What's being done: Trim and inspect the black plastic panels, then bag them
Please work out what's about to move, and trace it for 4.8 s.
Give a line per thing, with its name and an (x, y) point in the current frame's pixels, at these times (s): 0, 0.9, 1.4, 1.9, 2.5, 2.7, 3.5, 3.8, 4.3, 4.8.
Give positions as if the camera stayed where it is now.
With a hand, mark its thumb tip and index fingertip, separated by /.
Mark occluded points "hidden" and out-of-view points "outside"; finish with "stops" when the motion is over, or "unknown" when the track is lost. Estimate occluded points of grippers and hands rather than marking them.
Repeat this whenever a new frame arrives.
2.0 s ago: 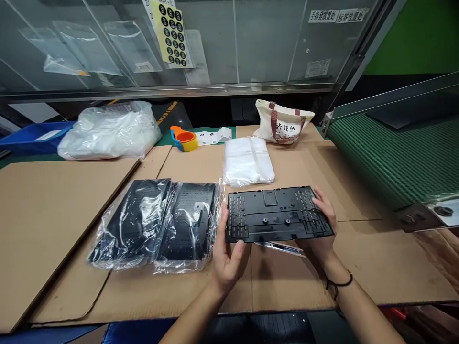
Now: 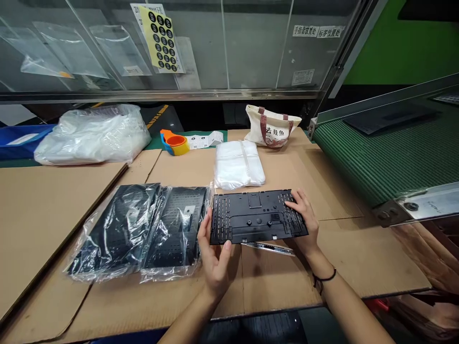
black plastic panel: (258, 216) (292, 174) (293, 174) (289, 176) (268, 189) (267, 189) (279, 183) (287, 179) (277, 217) (269, 221)
clear plastic bag: hidden hidden hidden (240, 163) (236, 163) (235, 162) (224, 153) (236, 164) (244, 169) (254, 188)
left hand: (225, 240)/(206, 216) (240, 195)/(240, 186) (228, 183)/(231, 185) (237, 179)/(235, 175) (240, 172)/(237, 169) (237, 160)/(234, 159) (214, 147)/(209, 146) (223, 166)/(220, 162) (245, 178)/(243, 175) (266, 199)/(259, 201)
right hand: (289, 213)/(285, 203) (298, 200)/(299, 198) (299, 200)/(299, 197) (296, 200)/(294, 199) (279, 211)/(276, 208) (277, 211)/(275, 212) (286, 203)/(283, 204) (305, 204)/(297, 200) (295, 242)/(293, 235) (275, 250)/(278, 247)

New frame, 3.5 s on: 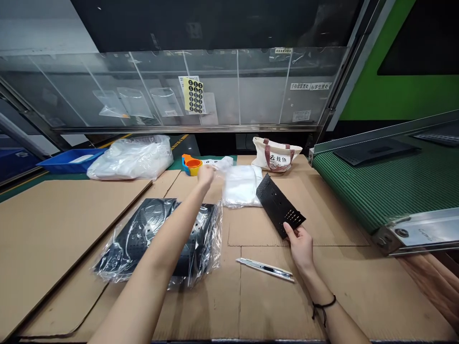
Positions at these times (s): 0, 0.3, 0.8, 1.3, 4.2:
black plastic panel: (279, 204) (285, 201) (277, 235) (269, 238) (185, 237)
black plastic panel: (374, 151) (374, 151) (374, 151) (374, 151) (286, 182)
clear plastic bag: (232, 176) (242, 185) (249, 190) (258, 208) (186, 241)
left hand: (224, 170)/(220, 169) (231, 187)/(229, 183) (249, 198)/(248, 196) (266, 218)/(260, 220) unknown
right hand: (285, 223)/(284, 225) (300, 224)/(295, 222) (291, 261)/(291, 257) (271, 267)/(276, 267) (303, 203)/(309, 201)

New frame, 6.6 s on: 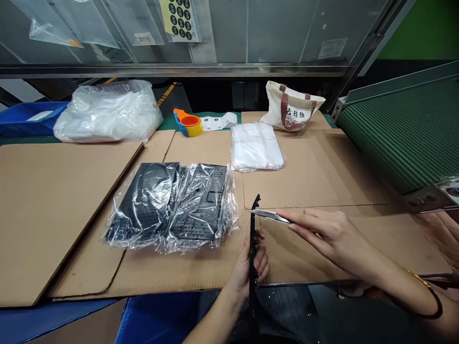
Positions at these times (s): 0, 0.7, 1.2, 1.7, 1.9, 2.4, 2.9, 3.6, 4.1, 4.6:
black plastic panel: (253, 260) (253, 260) (253, 260) (252, 261) (252, 261) (251, 260) (276, 219) (281, 193) (290, 190) (293, 192)
silver utility knife: (281, 219) (282, 215) (283, 219) (284, 219) (285, 216) (291, 254) (287, 243) (283, 234) stops
left hand: (249, 233)/(262, 238) (251, 235)/(262, 240) (251, 235)/(263, 241) (250, 235)/(262, 241) (250, 235)/(263, 241) (250, 234)/(262, 240) (257, 223)/(256, 208) (267, 203)/(265, 193) (248, 195)/(262, 195) (244, 197)/(268, 203)
right hand: (295, 226)/(276, 213) (296, 222)/(279, 209) (299, 223)/(280, 213) (300, 223)/(280, 212) (300, 222)/(281, 209) (300, 254)/(279, 240) (281, 239)/(274, 231) (325, 180)/(308, 183) (328, 183)/(317, 183) (334, 182)/(320, 182)

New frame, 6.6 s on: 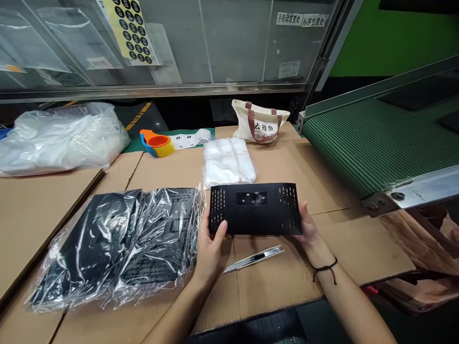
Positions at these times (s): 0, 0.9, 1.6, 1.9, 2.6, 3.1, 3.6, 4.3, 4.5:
black plastic panel: (255, 209) (255, 212) (261, 210) (262, 210) (260, 210) (257, 211) (247, 211) (284, 174) (283, 173)
right hand: (303, 199)/(278, 198) (283, 210)/(288, 196) (291, 205)/(308, 188) (288, 208)/(311, 190) (284, 205)/(297, 184) (281, 203)/(293, 183) (279, 211)/(279, 196) (298, 190)/(293, 189) (299, 191)/(292, 189)

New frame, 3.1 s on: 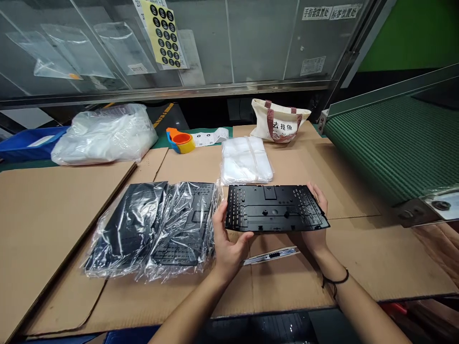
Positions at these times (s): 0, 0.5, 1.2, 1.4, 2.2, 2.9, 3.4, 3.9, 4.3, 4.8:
black plastic panel: (275, 208) (265, 207) (303, 173) (302, 173) (300, 175) (272, 187) (282, 183) (281, 183) (276, 191) (273, 204)
left hand: (250, 232)/(224, 202) (245, 227)/(218, 200) (261, 262)/(272, 233) (247, 179)/(256, 170) (248, 169)/(242, 169) (244, 154)/(241, 155) (240, 153)/(237, 153) unknown
right hand: (300, 203)/(313, 183) (298, 210)/(299, 196) (319, 191)/(312, 189) (319, 192)/(311, 190) (309, 196)/(300, 198) (281, 210)/(285, 223) (289, 202)/(288, 216) (294, 206)/(287, 206) (294, 204)/(289, 200) (274, 231)/(274, 228)

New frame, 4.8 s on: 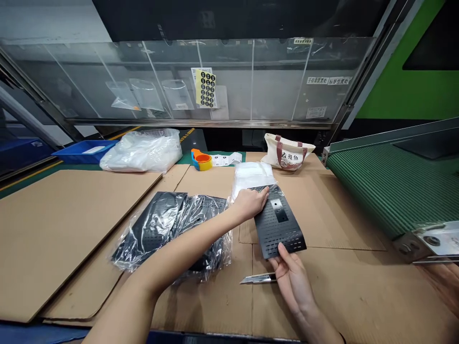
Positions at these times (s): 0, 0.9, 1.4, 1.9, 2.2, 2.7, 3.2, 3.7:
black plastic panel: (278, 222) (261, 213) (278, 221) (287, 218) (265, 224) (227, 207) (204, 233) (204, 235)
clear plastic bag: (257, 185) (259, 205) (281, 220) (285, 214) (264, 220) (226, 205) (205, 236) (204, 239)
left hand: (267, 195)/(265, 190) (284, 235)/(288, 218) (276, 274)/(290, 243) (253, 272)/(253, 236) (250, 235)/(245, 208) (212, 222)/(216, 211) (183, 227)/(182, 212) (195, 226)/(192, 213)
right hand: (277, 245)/(278, 245) (264, 254)/(266, 255) (262, 259)/(269, 278) (277, 255)/(275, 235) (279, 262)/(270, 234) (273, 263)/(270, 244) (271, 263)/(263, 250) (217, 231)/(220, 226)

